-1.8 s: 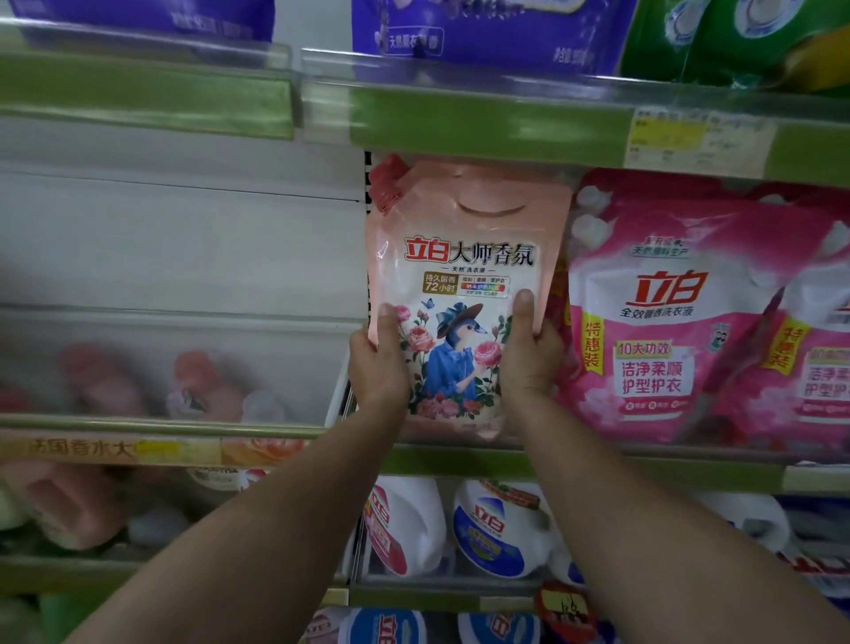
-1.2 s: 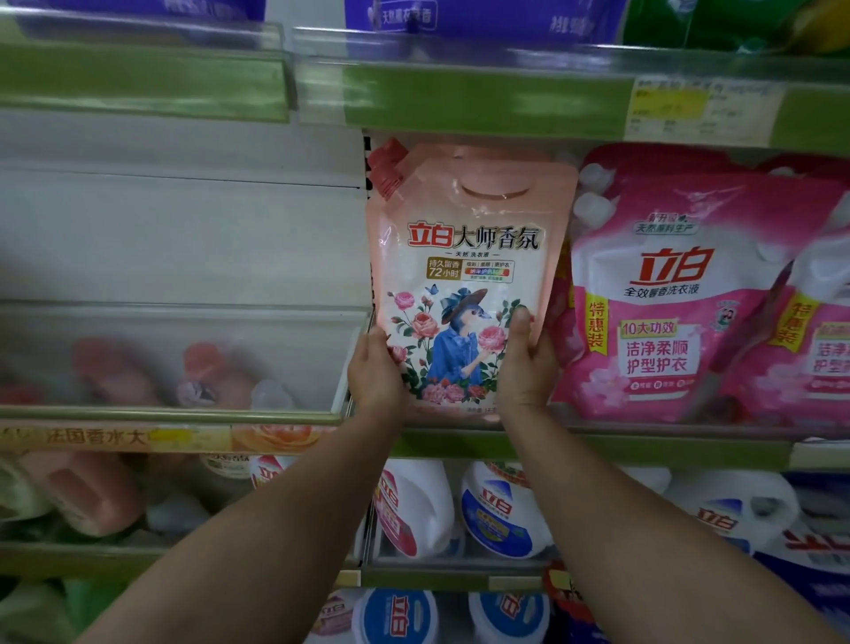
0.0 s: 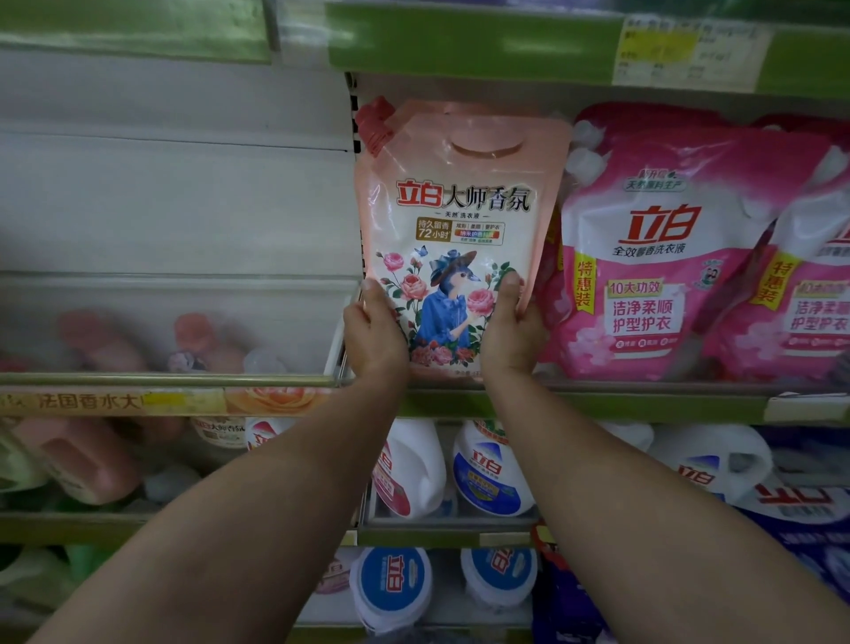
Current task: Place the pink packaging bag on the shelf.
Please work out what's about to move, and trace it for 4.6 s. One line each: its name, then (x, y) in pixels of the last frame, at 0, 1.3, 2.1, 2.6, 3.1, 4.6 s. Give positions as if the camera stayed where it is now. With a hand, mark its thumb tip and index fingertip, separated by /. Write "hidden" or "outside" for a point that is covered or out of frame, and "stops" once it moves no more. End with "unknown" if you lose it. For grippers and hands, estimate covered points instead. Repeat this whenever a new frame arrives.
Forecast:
left hand: (365, 280)/(381, 299) (385, 290)/(354, 305) (531, 319)/(530, 313) (564, 297)/(568, 300) (545, 288)/(559, 296) (549, 295)/(548, 306)
right hand: (513, 276)/(502, 288) (483, 291)/(497, 297) (619, 326)/(618, 342) (702, 309)/(695, 320) (708, 280)/(684, 292) (724, 287)/(692, 305)

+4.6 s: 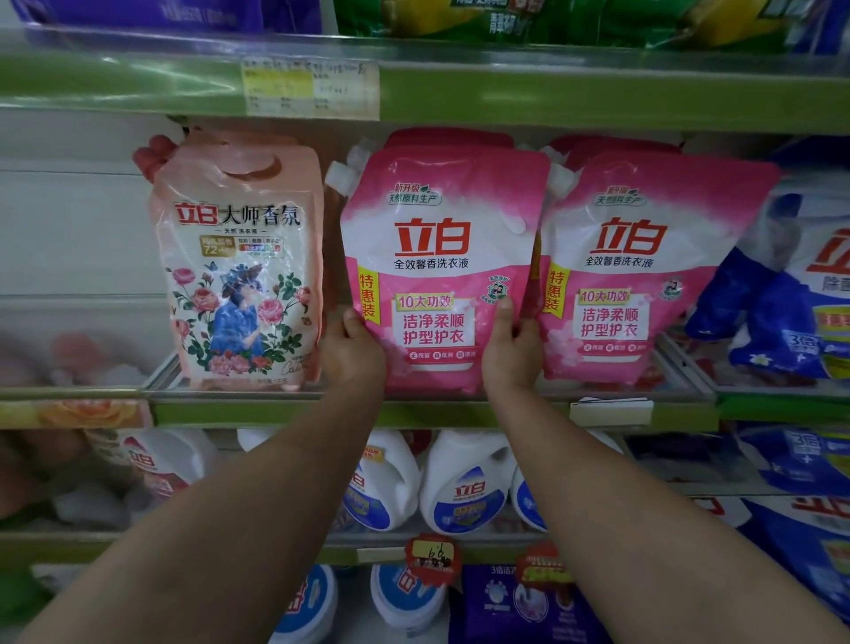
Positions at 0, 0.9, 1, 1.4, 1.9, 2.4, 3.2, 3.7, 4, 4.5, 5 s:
left hand: (344, 307)/(360, 318) (429, 339)/(440, 349) (445, 343)/(453, 353) (559, 344)/(527, 318) (553, 293)/(539, 299) (549, 303)/(531, 310) (553, 307)/(530, 312) (558, 259)/(512, 206) (560, 259)/(518, 211) (568, 292)/(525, 244) (497, 322)/(449, 297)
right hand: (509, 297)/(501, 315) (539, 331)/(542, 338) (548, 339)/(551, 347) (622, 329)/(623, 338) (687, 284)/(671, 288) (687, 271)/(653, 301) (698, 278)/(666, 301) (716, 259)/(672, 289) (714, 250)/(681, 291) (707, 264)/(671, 288) (644, 292)/(686, 310)

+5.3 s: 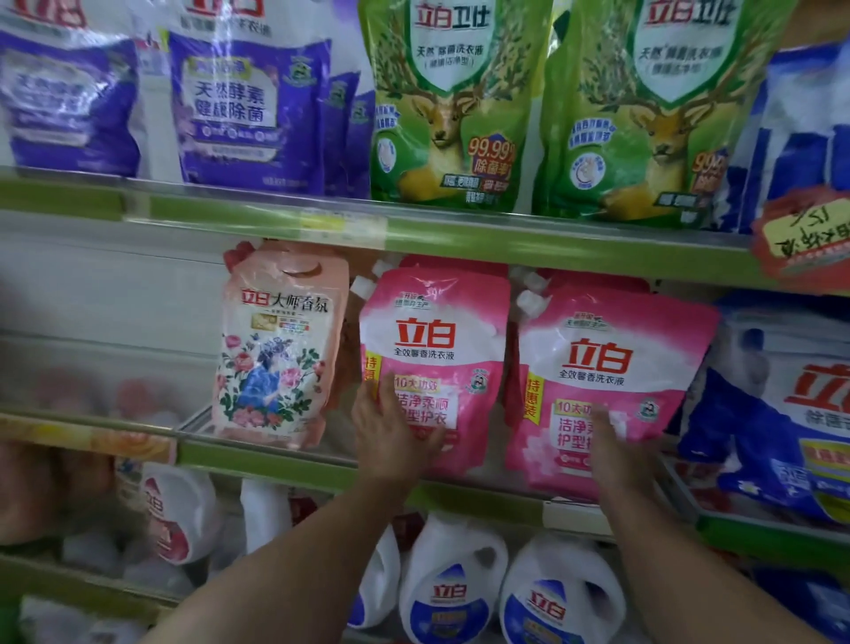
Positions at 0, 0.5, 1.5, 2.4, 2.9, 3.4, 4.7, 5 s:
pink and white detergent pouch: (595, 386) (588, 387) (572, 384) (576, 383) stops
left hand: (448, 425)/(383, 366) (433, 439)/(360, 396) (410, 435)/(380, 416) (452, 442)/(354, 405) (445, 448)/(352, 405) (448, 444)/(354, 404) (500, 445)/(493, 422) (538, 447)/(507, 395)
right hand: (591, 397)/(628, 425) (578, 411)/(616, 426) (610, 418)/(615, 426) (650, 409)/(632, 419) (653, 410)/(634, 421) (662, 413)/(641, 428) stops

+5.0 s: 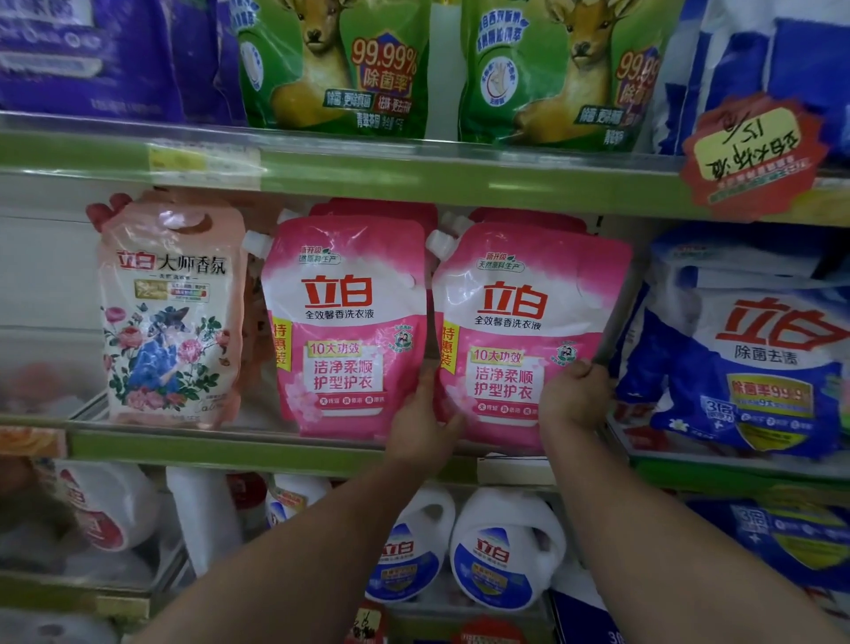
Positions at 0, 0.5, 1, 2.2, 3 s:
left hand: (469, 405)/(438, 353) (471, 412)/(448, 366) (466, 410)/(446, 375) (349, 404)/(270, 354) (307, 386)/(284, 375)
right hand: (594, 360)/(578, 372) (599, 357)/(581, 373) (598, 359)/(590, 369) (374, 384)/(419, 365) (352, 362)/(381, 353)

